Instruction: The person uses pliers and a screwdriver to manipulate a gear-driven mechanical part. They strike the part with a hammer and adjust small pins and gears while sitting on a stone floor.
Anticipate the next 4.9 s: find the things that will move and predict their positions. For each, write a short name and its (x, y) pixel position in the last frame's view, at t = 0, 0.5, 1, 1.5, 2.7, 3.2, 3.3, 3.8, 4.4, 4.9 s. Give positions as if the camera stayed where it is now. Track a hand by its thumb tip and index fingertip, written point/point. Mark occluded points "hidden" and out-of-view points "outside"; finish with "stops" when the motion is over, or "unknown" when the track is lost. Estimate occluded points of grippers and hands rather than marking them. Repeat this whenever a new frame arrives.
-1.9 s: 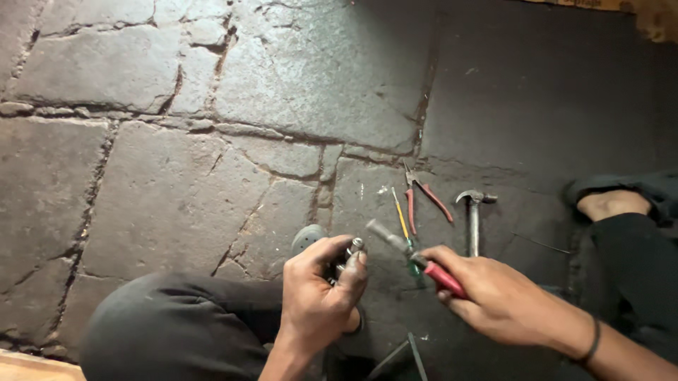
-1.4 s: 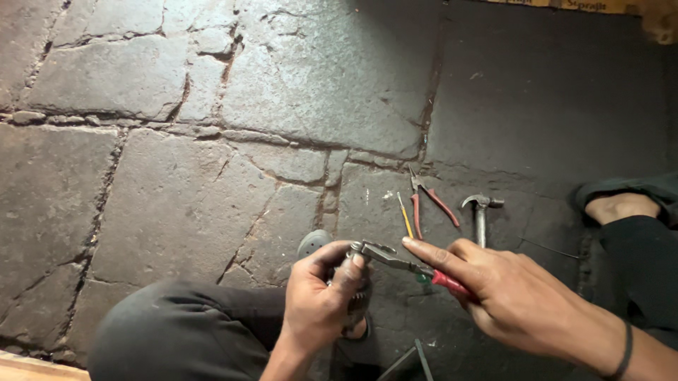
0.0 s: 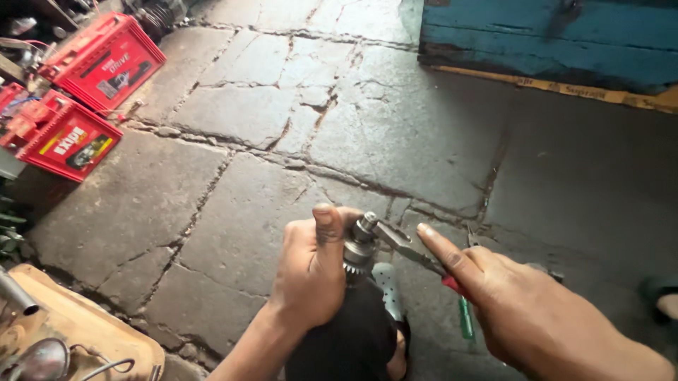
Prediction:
metal starter drive gear assembly: (359, 252) (348, 240) (335, 237) (343, 235) (367, 238) (373, 244) (377, 244) (386, 245) (393, 252) (408, 290)
red-handled combination pliers: (443, 274) (452, 248) (466, 280) (475, 274) (454, 220) (451, 211) (453, 210) (465, 221) (478, 238) (479, 260)
left hand: (332, 198)/(375, 229) (321, 206)/(373, 220) (330, 181)/(355, 201) (345, 196)/(354, 211) (378, 197)/(390, 220) (371, 199)/(389, 199) (373, 199)/(390, 200) (373, 191)/(384, 182) (454, 267)/(401, 185) (429, 281)/(408, 204)
right hand: (468, 292)/(433, 232) (485, 272)/(437, 206) (500, 303)/(453, 247) (502, 302)/(465, 242) (511, 239)/(440, 198) (516, 220)/(420, 189) (519, 221)/(422, 190) (513, 236)/(440, 198) (522, 256)/(455, 208) (519, 280)/(452, 238)

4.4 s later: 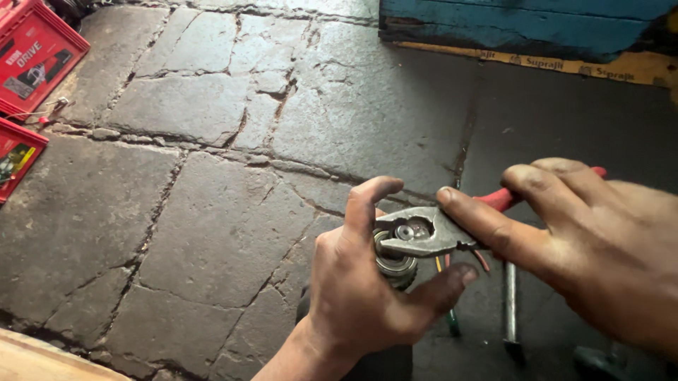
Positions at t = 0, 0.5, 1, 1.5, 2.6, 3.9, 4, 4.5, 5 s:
metal starter drive gear assembly: (397, 259) (417, 300) (437, 340) hidden (471, 87) (495, 378) (469, 350) (455, 266) (461, 275)
red-handled combination pliers: (475, 225) (478, 249) (541, 286) (487, 308) outside outside outside (619, 293) (552, 271)
left hand: (472, 272)/(399, 178) (452, 297)/(410, 201) (390, 265)/(377, 242) outside (429, 59)/(456, 59) (470, 240)/(482, 249) (465, 254)/(476, 203) (486, 259)/(486, 234) (489, 275)/(481, 238)
right hand: (522, 242)/(452, 197) (520, 268)/(451, 230) (528, 314)/(523, 293) (477, 329)/(475, 312) (635, 202)/(625, 162) outside/(676, 249) outside/(633, 259) (564, 353)/(549, 261) (549, 349)/(532, 249)

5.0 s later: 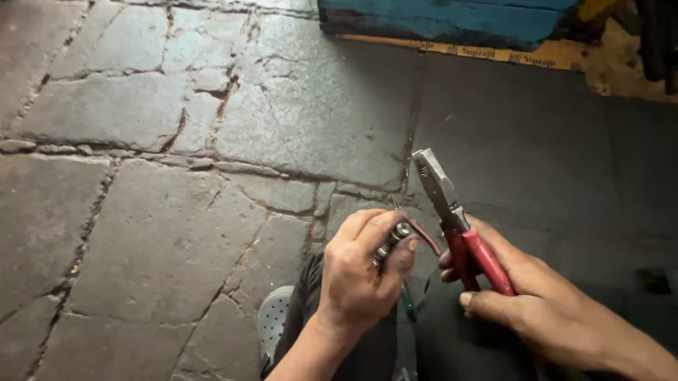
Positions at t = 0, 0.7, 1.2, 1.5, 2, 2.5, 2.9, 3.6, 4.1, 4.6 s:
metal starter drive gear assembly: (390, 246) (395, 255) (394, 254) (392, 256) (397, 263) (392, 272) (402, 272) (422, 279) (416, 276) (417, 274)
red-handled combination pliers: (463, 235) (461, 249) (458, 243) (454, 247) (454, 259) (452, 272) (460, 271) (474, 273) (468, 288) (461, 291)
left hand: (410, 242)/(403, 213) (409, 256)/(398, 225) (412, 259)/(399, 231) (411, 259)/(396, 234) (448, 299)/(404, 245) (447, 302)/(409, 255) (462, 302)/(414, 254) (424, 291)/(422, 261) (429, 286)/(424, 256) (434, 330)/(433, 263)
right hand: (463, 296)/(449, 219) (481, 295)/(449, 226) (475, 267)/(433, 217) (484, 276)/(431, 222) (473, 286)/(432, 229) (484, 303)/(432, 244) (484, 298)/(437, 241) (483, 302)/(446, 246) (490, 326)/(445, 252) (468, 331)/(441, 247)

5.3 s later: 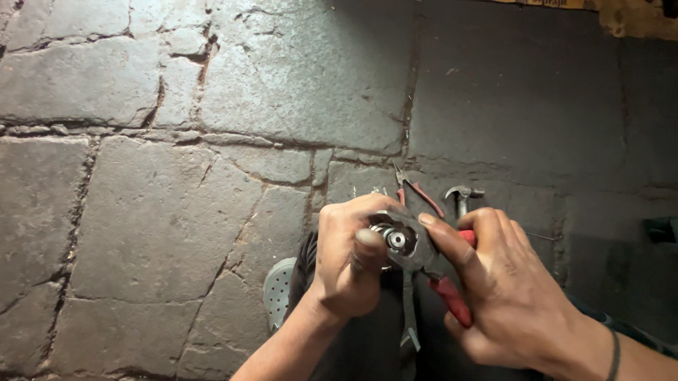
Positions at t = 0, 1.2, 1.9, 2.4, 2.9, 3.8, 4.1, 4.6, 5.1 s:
metal starter drive gear assembly: (390, 241) (388, 231) (384, 250) (384, 253) (385, 256) (373, 240) (367, 238) (368, 237) (408, 201)
red-handled combination pliers: (443, 262) (444, 255) (449, 273) (449, 266) (459, 265) (515, 251) (514, 262) (484, 266) (495, 266)
left hand: (370, 241)/(406, 223) (402, 253)/(403, 225) (411, 290)/(396, 239) (445, 316)/(401, 238) (450, 300)/(396, 243) (418, 238)/(398, 172) (415, 228)/(404, 188) (357, 212)/(368, 194) (434, 191)/(422, 171)
right hand: (450, 309)/(428, 217) (461, 306)/(426, 211) (465, 311)/(422, 227) (468, 301)/(422, 223) (484, 296)/(429, 225) (522, 288)/(486, 245) (515, 305)/(488, 256) (492, 308)/(459, 262) (510, 322)/(475, 268)

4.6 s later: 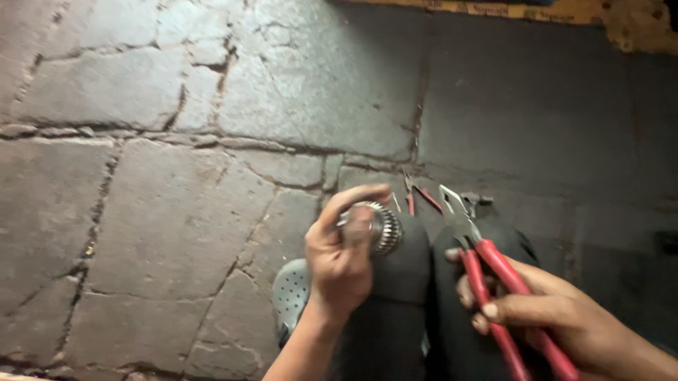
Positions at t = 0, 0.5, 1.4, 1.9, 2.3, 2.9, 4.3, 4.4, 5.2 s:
metal starter drive gear assembly: (376, 229) (414, 197) (397, 197) (414, 204) (420, 215) (420, 216) (413, 208) (415, 210) (405, 200)
red-handled combination pliers: (485, 265) (496, 265) (484, 207) (486, 206) (488, 209) (483, 216) (485, 201) (490, 201) (472, 224)
left hand: (366, 204)/(377, 188) (439, 187)/(428, 170) (416, 187)/(412, 164) (441, 192)/(439, 189) (423, 159)/(425, 200) (417, 165)/(416, 177) (440, 209)/(422, 156) (442, 210)/(424, 158) (432, 208)/(413, 152)
right hand: (492, 304)/(462, 261) (510, 318)/(477, 268) (548, 253)/(481, 180) (554, 250)/(473, 178) (563, 255)/(469, 189) (537, 251)/(456, 189) (546, 235)/(484, 167) (546, 233)/(482, 164) (497, 262)/(470, 199)

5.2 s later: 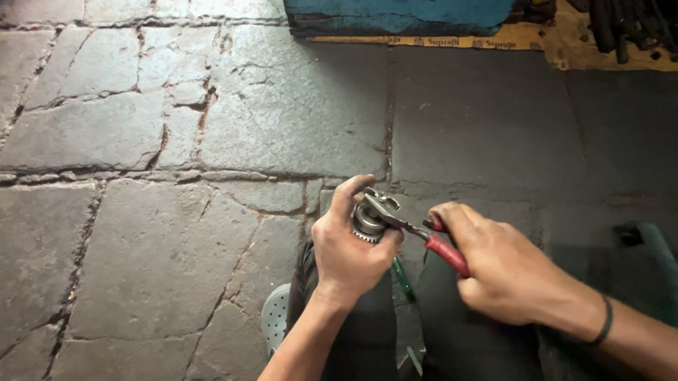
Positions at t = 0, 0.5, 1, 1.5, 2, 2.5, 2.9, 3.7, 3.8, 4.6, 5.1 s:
metal starter drive gear assembly: (369, 219) (366, 217) (368, 231) (352, 230) (310, 192) (344, 250) (328, 256) (334, 251) (334, 243) hidden hidden
red-handled combination pliers: (432, 235) (424, 241) (440, 235) (426, 248) (352, 252) (360, 282) (347, 288) (358, 270) (358, 261) (342, 237) (336, 240)
steel claw hammer: (437, 238) (437, 238) (437, 238) (437, 238) (437, 238) (437, 238) (437, 238) (435, 233) (434, 229) (421, 200) (374, 231)
left hand: (393, 224)/(370, 175) (388, 221)/(359, 174) (394, 239)/(379, 189) (379, 236)/(354, 199) (313, 219)/(302, 177) (366, 302)/(360, 317) (359, 316)/(352, 317) (375, 278)/(360, 282) (376, 273)/(360, 278) (352, 244)/(354, 251) (341, 242)/(350, 256)
right hand: (459, 268)/(428, 212) (440, 273)/(423, 225) (467, 256)/(439, 212) (450, 298)/(431, 244) (349, 290)/(340, 265) (344, 291)/(349, 296) (334, 301)/(333, 309) (427, 254)/(434, 261) (432, 259)/(450, 265) (415, 221)/(415, 232) (372, 247)/(366, 271)

